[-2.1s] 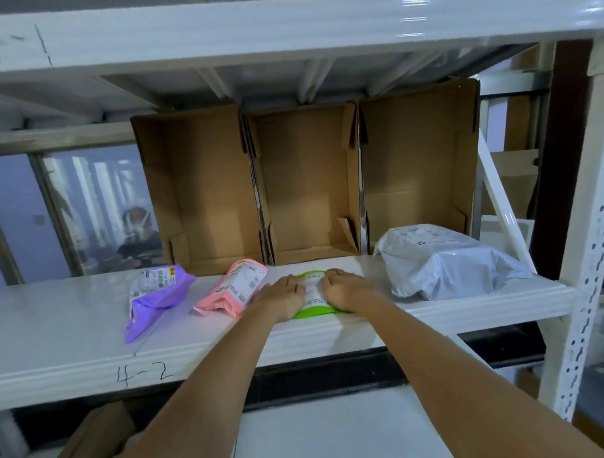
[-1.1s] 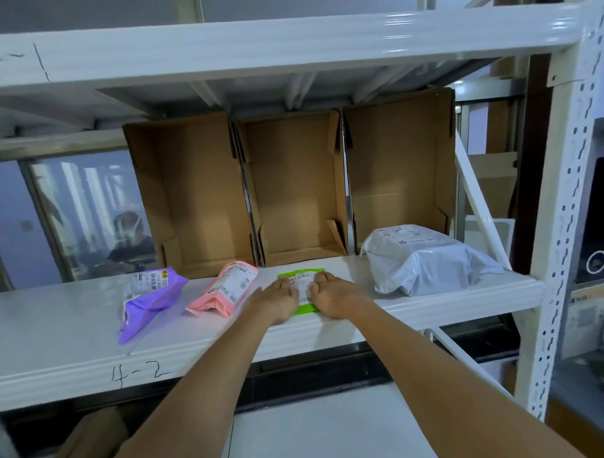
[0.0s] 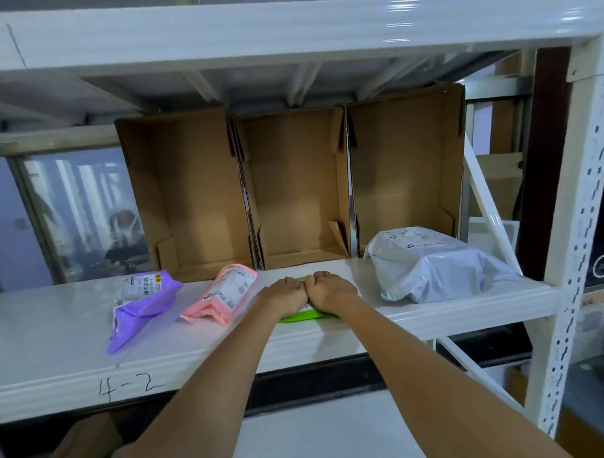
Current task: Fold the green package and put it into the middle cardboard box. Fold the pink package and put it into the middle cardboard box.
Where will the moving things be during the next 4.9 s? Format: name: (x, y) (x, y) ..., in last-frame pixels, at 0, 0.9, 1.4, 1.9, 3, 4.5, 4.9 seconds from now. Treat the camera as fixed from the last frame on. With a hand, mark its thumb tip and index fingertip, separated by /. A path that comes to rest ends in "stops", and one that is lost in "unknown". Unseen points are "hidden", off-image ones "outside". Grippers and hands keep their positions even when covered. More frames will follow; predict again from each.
green mailer package: (307, 308) (303, 295) (301, 292) (333, 272) (353, 283) stops
pink mailer package: (222, 294) (222, 294) (222, 294) (222, 294) (228, 293) (266, 290) (268, 297)
left hand: (302, 288)/(297, 280) (291, 295)/(280, 283) (301, 288)/(288, 290) (320, 272)/(321, 275) (219, 310)/(222, 301) (243, 313)/(238, 307) (242, 281)/(227, 286)
right hand: (312, 282)/(317, 280) (318, 293)/(330, 276) (318, 285)/(325, 292) (338, 281)/(338, 272) (244, 296)/(257, 291) (288, 296)/(292, 287) (280, 280)/(303, 300)

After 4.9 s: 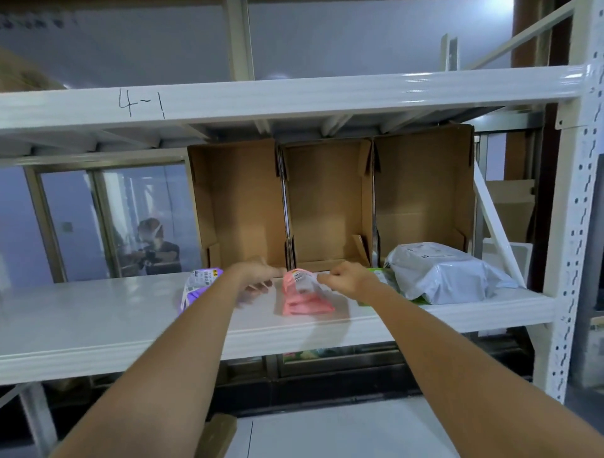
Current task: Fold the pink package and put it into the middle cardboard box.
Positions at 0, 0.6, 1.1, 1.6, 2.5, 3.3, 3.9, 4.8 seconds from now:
pink mailer package: (305, 293) (305, 298) (300, 298) (300, 299) (303, 310) (305, 317) (303, 314) (302, 302)
left hand: (286, 277)/(274, 280) (313, 285)/(315, 275) (305, 301)/(302, 274) (303, 308)/(303, 280) (304, 302)/(297, 293) (308, 304)/(302, 298) (297, 302)/(296, 287) (292, 292)/(281, 290)
right hand: (317, 277)/(336, 294) (298, 267)/(295, 275) (297, 283)/(302, 273) (296, 287)/(297, 284) (299, 286)/(306, 298) (298, 282)/(304, 300) (302, 283)/(312, 292) (311, 290)/(320, 282)

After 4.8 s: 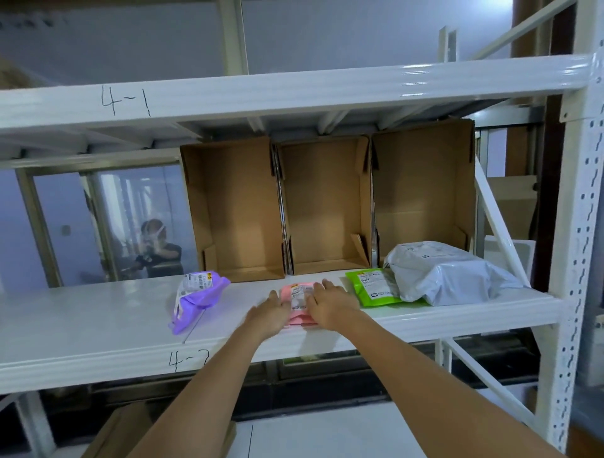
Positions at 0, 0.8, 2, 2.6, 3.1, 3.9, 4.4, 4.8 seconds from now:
pink mailer package: (299, 304) (305, 303) (307, 318) (294, 313) (300, 308) (300, 318) stops
left hand: (288, 295)/(278, 292) (287, 287)/(296, 290) (306, 304)/(303, 300) (291, 296)/(293, 290) (290, 297)/(292, 292) (303, 299)/(302, 290) stops
right hand: (309, 292)/(318, 284) (330, 282)/(332, 280) (301, 287)/(304, 294) (288, 295)/(298, 288) (296, 320)/(310, 288) (300, 285)/(302, 287) (298, 286)/(300, 293) (298, 286)/(302, 294)

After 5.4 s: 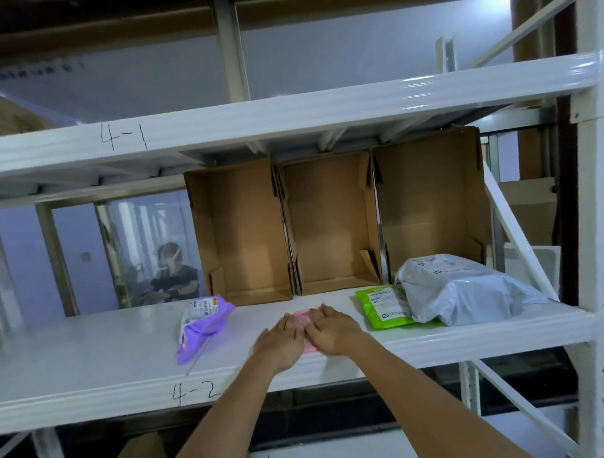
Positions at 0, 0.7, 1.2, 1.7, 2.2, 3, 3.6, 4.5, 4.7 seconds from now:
pink mailer package: (305, 331) (305, 328) (313, 305) (313, 324) (323, 326) (317, 338) (318, 334) (311, 322) (312, 323)
left hand: (300, 324)/(294, 311) (290, 323)/(284, 324) (282, 283)/(297, 288) (306, 319)/(310, 319) (323, 323)/(318, 307) (329, 335)/(317, 311) (327, 334)/(316, 308) (303, 319)/(296, 313) (307, 329)/(299, 312)
right hand: (306, 320)/(313, 309) (301, 340)/(316, 326) (288, 298)/(299, 299) (320, 327)/(340, 331) (311, 291)/(315, 289) (310, 306)/(316, 313) (313, 306)/(320, 313) (315, 329)/(322, 310) (317, 332)/(324, 312)

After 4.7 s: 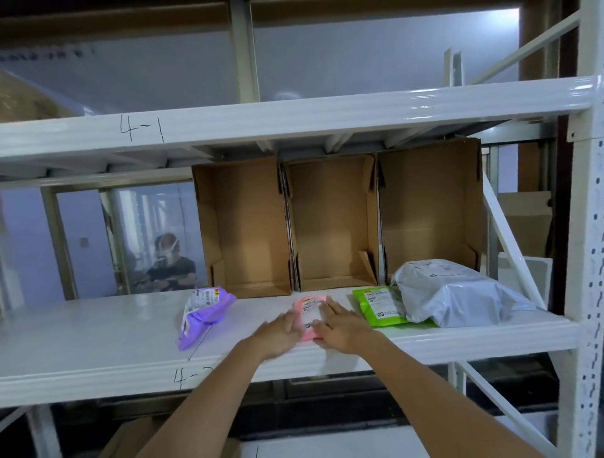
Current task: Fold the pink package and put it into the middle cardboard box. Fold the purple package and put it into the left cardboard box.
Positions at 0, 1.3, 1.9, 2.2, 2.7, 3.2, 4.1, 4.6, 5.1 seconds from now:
pink mailer package: (310, 317) (312, 317) (308, 319) (308, 322) (319, 302) (337, 312) (313, 308) stops
purple mailer package: (204, 313) (204, 313) (204, 313) (204, 313) (204, 313) (204, 313) (202, 314) (228, 302) (265, 310)
left hand: (304, 323)/(298, 307) (294, 290)/(297, 292) (307, 312)/(304, 305) (306, 318)/(306, 308) (295, 276)/(316, 284) (321, 321)/(338, 309) (185, 310)/(183, 298) (202, 329)/(203, 314) (222, 312)/(229, 305)
right hand: (314, 326)/(321, 308) (328, 286)/(334, 290) (312, 314)/(315, 305) (312, 316)/(318, 309) (307, 276)/(314, 286) (352, 303)/(346, 303) (230, 300)/(230, 288) (253, 300)/(251, 296) (297, 318)/(297, 313)

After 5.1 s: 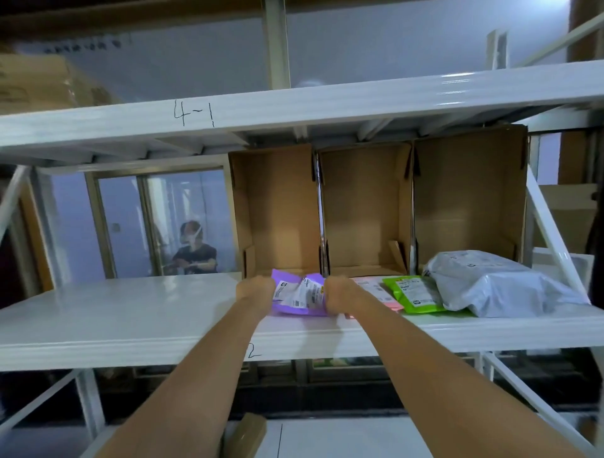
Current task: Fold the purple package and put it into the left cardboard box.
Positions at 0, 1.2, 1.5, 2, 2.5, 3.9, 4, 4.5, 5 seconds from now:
purple mailer package: (298, 294) (295, 306) (295, 299) (291, 305) (290, 307) stops
left hand: (259, 294)/(265, 287) (277, 272)/(279, 271) (264, 266)/(264, 268) (279, 288)/(280, 285) (292, 298)/(285, 278) (290, 300)/(281, 301) (289, 299)/(280, 301) (291, 293)/(277, 301) (273, 295)/(271, 307)
right hand: (332, 302)/(331, 298) (313, 273)/(313, 277) (332, 266)/(323, 265) (295, 276)/(298, 277) (286, 289)/(291, 279) (291, 291)/(306, 293) (292, 291)/(309, 291) (294, 287)/(312, 289) (301, 294)/(310, 298)

